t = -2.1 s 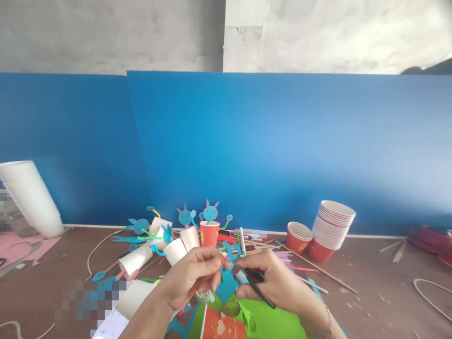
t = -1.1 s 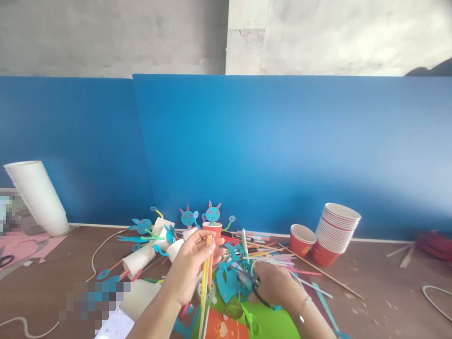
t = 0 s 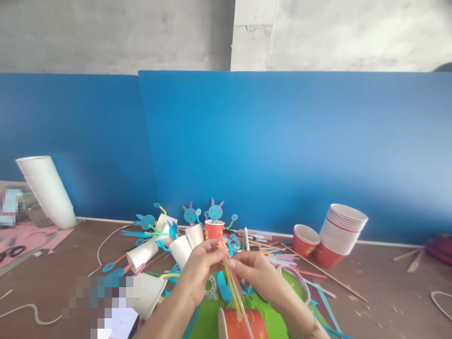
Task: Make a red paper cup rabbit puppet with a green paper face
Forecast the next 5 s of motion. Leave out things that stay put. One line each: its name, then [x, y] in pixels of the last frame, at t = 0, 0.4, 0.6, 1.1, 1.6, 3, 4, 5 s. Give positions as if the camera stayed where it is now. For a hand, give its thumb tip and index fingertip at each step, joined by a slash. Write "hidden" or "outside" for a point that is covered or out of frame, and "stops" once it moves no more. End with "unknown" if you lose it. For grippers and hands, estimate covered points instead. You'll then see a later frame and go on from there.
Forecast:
taped bundle of yellow, orange and white straws: [230, 273] [232, 275] [235, 264] [243, 264] [247, 254] [269, 236] [258, 246] [264, 239]
red paper cup with a hole in its base: [243, 325] [243, 325] [243, 325] [243, 325] [243, 325] [248, 304] [240, 270] [245, 263]
left hand: [230, 247]/[226, 242] [232, 247]/[230, 251] [236, 255]/[230, 255] [238, 262]/[235, 263] [234, 280]/[235, 247] [224, 301]/[229, 305] [221, 282]/[230, 288] [231, 277]/[233, 281]
right hand: [228, 256]/[232, 277] [227, 260]/[232, 277] [231, 249]/[231, 266] [235, 249]/[241, 264] [246, 236]/[244, 246] [282, 222]/[277, 223] [257, 246]/[255, 254] [261, 245]/[256, 245]

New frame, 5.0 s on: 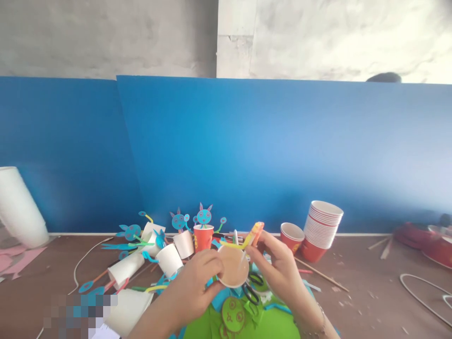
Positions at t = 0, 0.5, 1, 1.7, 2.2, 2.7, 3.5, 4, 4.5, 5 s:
black-handled scissors: [251, 287] [251, 287] [251, 287] [248, 284] [245, 281] [258, 276] [236, 283] [242, 282] [246, 295] [246, 295]
taped bundle of yellow, orange and white straws: [250, 240] [257, 239] [254, 229] [199, 230] [193, 228] [198, 231] [214, 236] [213, 232] [227, 240] [234, 247]
red paper cup with a hole in its base: [232, 266] [224, 255] [221, 283] [215, 333] stops
left hand: [220, 282]/[222, 286] [218, 272]/[217, 274] unknown
right hand: [247, 247]/[243, 248] [239, 254]/[232, 256] [247, 236]/[242, 241] [259, 297]/[246, 277] [254, 294]/[243, 274] [268, 286]/[251, 269] [245, 293]/[235, 299] [252, 292]/[245, 275] [240, 267]/[240, 269] [233, 246]/[228, 251]

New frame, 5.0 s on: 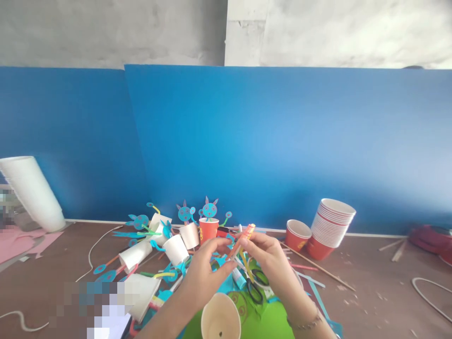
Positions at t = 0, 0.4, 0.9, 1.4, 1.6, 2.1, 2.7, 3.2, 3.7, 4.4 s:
taped bundle of yellow, orange and white straws: [240, 241] [238, 243] [230, 251] [229, 248] [223, 245] [230, 256] [233, 262] [230, 256] [226, 257] [230, 258]
left hand: [233, 261]/[232, 243] [221, 255]/[228, 251] [228, 257]/[229, 267] [229, 251]/[231, 262] [223, 243]/[225, 255] [215, 235]/[214, 248] [233, 254]/[233, 276] [227, 244]/[229, 259] [236, 252]/[235, 269] [243, 261]/[237, 253]
right hand: [239, 239]/[234, 244] [237, 247]/[232, 252] [233, 257]/[236, 270] [234, 256]/[235, 269] [232, 258]/[231, 267] [234, 258]/[231, 252] [237, 260]/[237, 280] [233, 253]/[237, 261] [232, 252]/[239, 257] [229, 248]/[225, 254]

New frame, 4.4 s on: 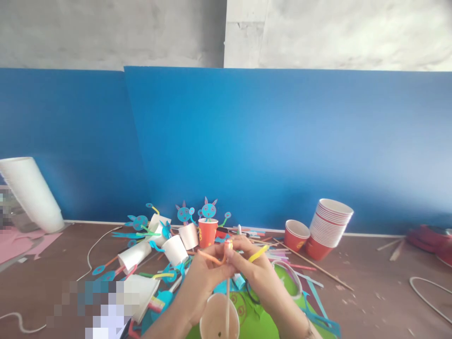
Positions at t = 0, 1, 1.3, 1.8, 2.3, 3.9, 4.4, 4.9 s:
taped bundle of yellow, orange and white straws: [229, 258] [237, 258] [232, 264] [241, 253] [244, 252] [235, 256] [241, 257] [245, 266]
red paper cup with a hole in its base: [220, 320] [220, 320] [220, 320] [224, 317] hidden [226, 261] [231, 267] [233, 274]
left hand: [241, 261]/[236, 254] [224, 244]/[226, 255] [222, 241]/[222, 265] outside/[234, 282] unknown
right hand: [227, 248]/[224, 254] [231, 260]/[236, 254] [225, 266]/[228, 257] [240, 238]/[239, 241] [240, 250]/[240, 249] [233, 260]/[224, 258] [246, 268]/[244, 279] [252, 272]/[242, 282]

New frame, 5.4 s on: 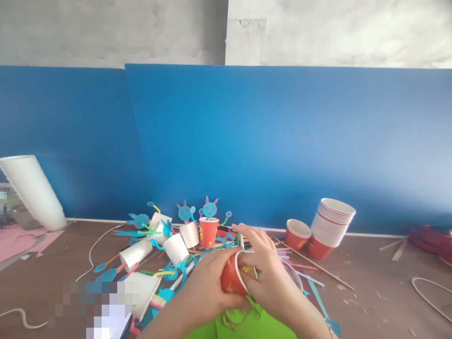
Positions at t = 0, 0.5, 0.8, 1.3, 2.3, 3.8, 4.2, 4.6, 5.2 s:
taped bundle of yellow, orange and white straws: hidden hidden hidden hidden hidden [238, 263] [229, 249] [241, 263] [228, 251]
red paper cup with a hole in its base: [235, 274] [239, 280] [239, 280] [238, 284] [233, 278] [230, 274] [225, 251] [231, 260] [225, 249]
left hand: [253, 313]/[243, 253] [253, 329]/[244, 266] [254, 329]/[246, 269] [253, 333]/[246, 276] [238, 290]/[234, 266] [237, 300]/[233, 261] [222, 260]/[224, 231] [213, 266]/[233, 240] [216, 254]/[215, 232]
right hand: [244, 267]/[238, 281] [246, 274]/[241, 294] [242, 276]/[239, 295] [239, 276]/[239, 299] [241, 267]/[239, 278] [240, 243]/[234, 250] [245, 246]/[240, 247] [253, 266]/[243, 272] [244, 246]/[242, 233]

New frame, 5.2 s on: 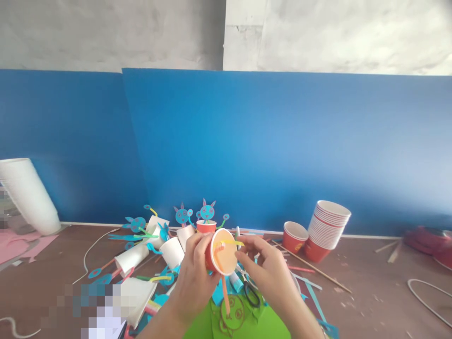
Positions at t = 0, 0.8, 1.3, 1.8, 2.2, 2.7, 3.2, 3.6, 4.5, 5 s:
taped bundle of yellow, orange and white straws: [225, 254] [224, 249] [222, 247] [223, 246] [239, 259] [236, 260] [232, 269] [231, 271] [237, 285] [240, 295]
red paper cup with a hole in its base: [221, 252] [219, 250] [220, 250] [218, 243] [233, 259] [230, 258] [228, 262] [229, 264] [230, 266] [243, 283]
left hand: [213, 257]/[211, 235] [216, 253]/[207, 232] [218, 258]/[208, 229] [217, 257]/[207, 228] [220, 265]/[225, 242] [228, 272]/[224, 242] [229, 274]/[224, 242] [227, 277]/[226, 246] [227, 280]/[232, 249] [244, 305]/[243, 259]
right hand: [240, 249]/[239, 236] [233, 250]/[238, 253] [227, 274]/[230, 293] [238, 250]/[234, 266] [237, 242]/[234, 250] [239, 244]/[240, 255] [237, 258]/[233, 260] [237, 258]/[231, 262] [233, 264]/[230, 275] [238, 247]/[236, 258]

